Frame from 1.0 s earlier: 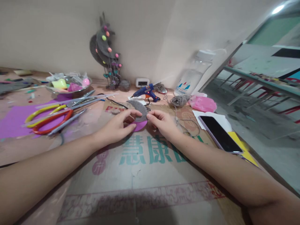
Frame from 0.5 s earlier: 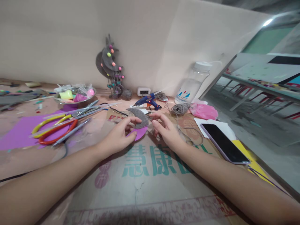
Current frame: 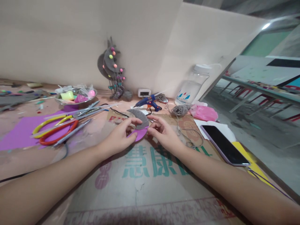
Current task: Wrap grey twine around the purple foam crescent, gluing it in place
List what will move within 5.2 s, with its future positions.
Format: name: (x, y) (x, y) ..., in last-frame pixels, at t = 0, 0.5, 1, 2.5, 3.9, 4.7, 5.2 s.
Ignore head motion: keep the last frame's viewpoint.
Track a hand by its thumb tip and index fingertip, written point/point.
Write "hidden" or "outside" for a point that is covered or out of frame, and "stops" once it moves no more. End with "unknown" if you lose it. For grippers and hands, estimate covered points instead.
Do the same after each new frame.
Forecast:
purple foam crescent partly wrapped in grey twine: (142, 126) (142, 126) (142, 127) (138, 133) stops
left hand: (136, 133)/(141, 124) (136, 133)/(141, 123) (135, 135)/(142, 125) (139, 127)/(131, 134) (140, 128)/(132, 136) (139, 126)/(132, 136) (138, 125)/(131, 135)
right hand: (147, 128)/(147, 117) (147, 128)/(148, 126) (149, 125)/(150, 127) (145, 132)/(146, 128) (146, 130)/(145, 130) (151, 125)/(147, 131) (150, 125)/(149, 126)

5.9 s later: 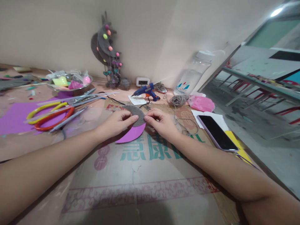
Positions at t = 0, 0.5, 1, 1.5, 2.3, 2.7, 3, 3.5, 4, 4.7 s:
small metal thread snips: (147, 108) (147, 108) (147, 108) (147, 108) (151, 108) (162, 99) (152, 110) (148, 113) stops
grey twine strand: (146, 119) (145, 121) (148, 118) (148, 119) (152, 124) stops
left hand: (139, 117)/(129, 126) (139, 118)/(132, 125) (139, 118)/(132, 126) (138, 118)/(132, 124) (136, 115)/(129, 123) (137, 115)/(130, 124) (138, 116)/(132, 124) (139, 117)/(137, 123) stops
right hand: (145, 117)/(146, 121) (144, 118)/(143, 118) (148, 112)/(145, 119) (149, 113)/(148, 115) (156, 111)/(150, 108) (164, 102)/(159, 101) (154, 113)/(148, 106) (151, 116)/(145, 112) (150, 116)/(145, 114) (150, 117)/(145, 115)

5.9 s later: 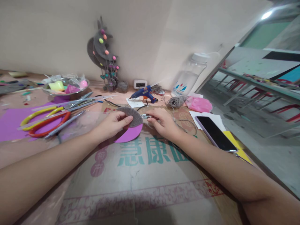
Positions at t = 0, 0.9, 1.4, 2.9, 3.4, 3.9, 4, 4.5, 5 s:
purple foam crescent partly wrapped in grey twine: (134, 125) (133, 125) (133, 124) (133, 127) (134, 128) (133, 130) (132, 129) (132, 129) (128, 125)
small metal thread snips: (147, 116) (144, 116) (142, 116) (142, 116) (142, 116) (142, 116) (142, 116) (145, 116) (154, 106)
grey twine strand: (149, 130) (149, 130) (143, 124) (142, 125) (143, 125) (142, 127) (142, 124) (145, 129) (145, 129)
left hand: (134, 117)/(128, 127) (134, 116)/(126, 125) (134, 116)/(127, 125) (136, 120)/(128, 128) (136, 121)/(129, 129) (137, 123)/(130, 130) (136, 122)/(130, 129) (136, 121)/(132, 128) (132, 116)/(121, 123)
right hand: (147, 119)/(144, 115) (151, 113)/(146, 103) (140, 126)/(141, 124) (141, 124)/(142, 125) (142, 123)/(142, 127) (141, 127)/(141, 130) (143, 123)/(142, 128) (150, 120)/(148, 117) (162, 109)/(153, 102)

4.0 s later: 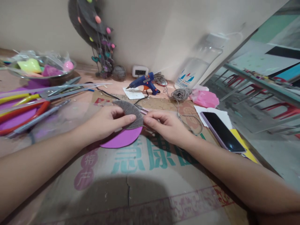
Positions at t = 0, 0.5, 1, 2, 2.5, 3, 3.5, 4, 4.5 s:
purple foam crescent partly wrapped in grey twine: (131, 126) (130, 126) (125, 120) (125, 121) stops
small metal thread snips: (142, 109) (146, 110) (158, 97) (147, 116) (145, 116) (145, 117) (146, 116) (145, 118) (148, 112)
grey twine strand: (144, 121) (147, 126) stops
left hand: (136, 117)/(128, 126) (136, 116)/(130, 124) (131, 109)/(116, 118) (131, 110)/(121, 120) (133, 111)/(121, 120) stops
right hand: (145, 119)/(143, 126) (152, 114)/(149, 111) (169, 102)/(157, 93) (152, 117)/(141, 109) (150, 118)/(141, 111) (151, 118)/(142, 112) (150, 118)/(142, 110) (149, 119)/(142, 113) (151, 116)/(145, 107)

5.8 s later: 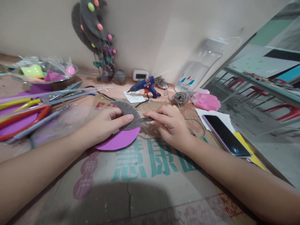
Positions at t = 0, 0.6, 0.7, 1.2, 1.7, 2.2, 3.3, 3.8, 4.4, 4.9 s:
purple foam crescent partly wrapped in grey twine: (128, 128) (128, 128) (128, 127) (129, 126) (129, 121) (135, 122) (131, 108) (131, 121) (130, 112) (131, 114)
small metal thread snips: (147, 119) (147, 119) (147, 119) (152, 109) (155, 111) (160, 113) stops
grey twine strand: (148, 131) (148, 131) (148, 131) (148, 131) (144, 119) (146, 119) (160, 96) (146, 125) (181, 105) (151, 151)
left hand: (135, 116)/(133, 124) (135, 116)/(129, 126) (135, 116)/(127, 126) (132, 116)/(121, 125) (134, 111)/(125, 121) (134, 112)/(126, 126) (129, 105)/(124, 113) (127, 114)/(129, 114) (124, 107)/(124, 113) (130, 108)/(126, 114)
right hand: (152, 121)/(144, 115) (152, 120)/(144, 116) (151, 121)/(143, 116) (159, 107)/(156, 93) (141, 123)/(141, 121) (141, 124)/(146, 129) (166, 98)/(163, 99) (152, 136)/(141, 102) (203, 108)/(180, 104) (156, 92)/(155, 87)

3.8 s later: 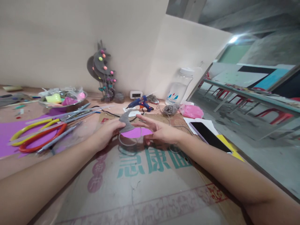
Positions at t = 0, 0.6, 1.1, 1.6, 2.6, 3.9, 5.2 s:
purple foam crescent partly wrapped in grey twine: (130, 129) (129, 123) (130, 124) (130, 124) (131, 121) stops
blue hot glue gun: (139, 103) (139, 103) (139, 102) (142, 97) (153, 132) (152, 130) (152, 129)
grey twine strand: (142, 133) (163, 115) (141, 147) stops
left hand: (127, 124)/(128, 125) (124, 119)/(125, 124) (129, 119)/(126, 124) (129, 120)/(126, 125) (127, 120)/(124, 123) (127, 121)/(122, 125) (127, 121)/(122, 125)
right hand: (147, 139)/(136, 115) (173, 115)/(163, 114) (148, 107)/(147, 103) (140, 103)/(142, 105) (148, 139)/(151, 135) (147, 136)/(151, 133) (148, 134)/(151, 132)

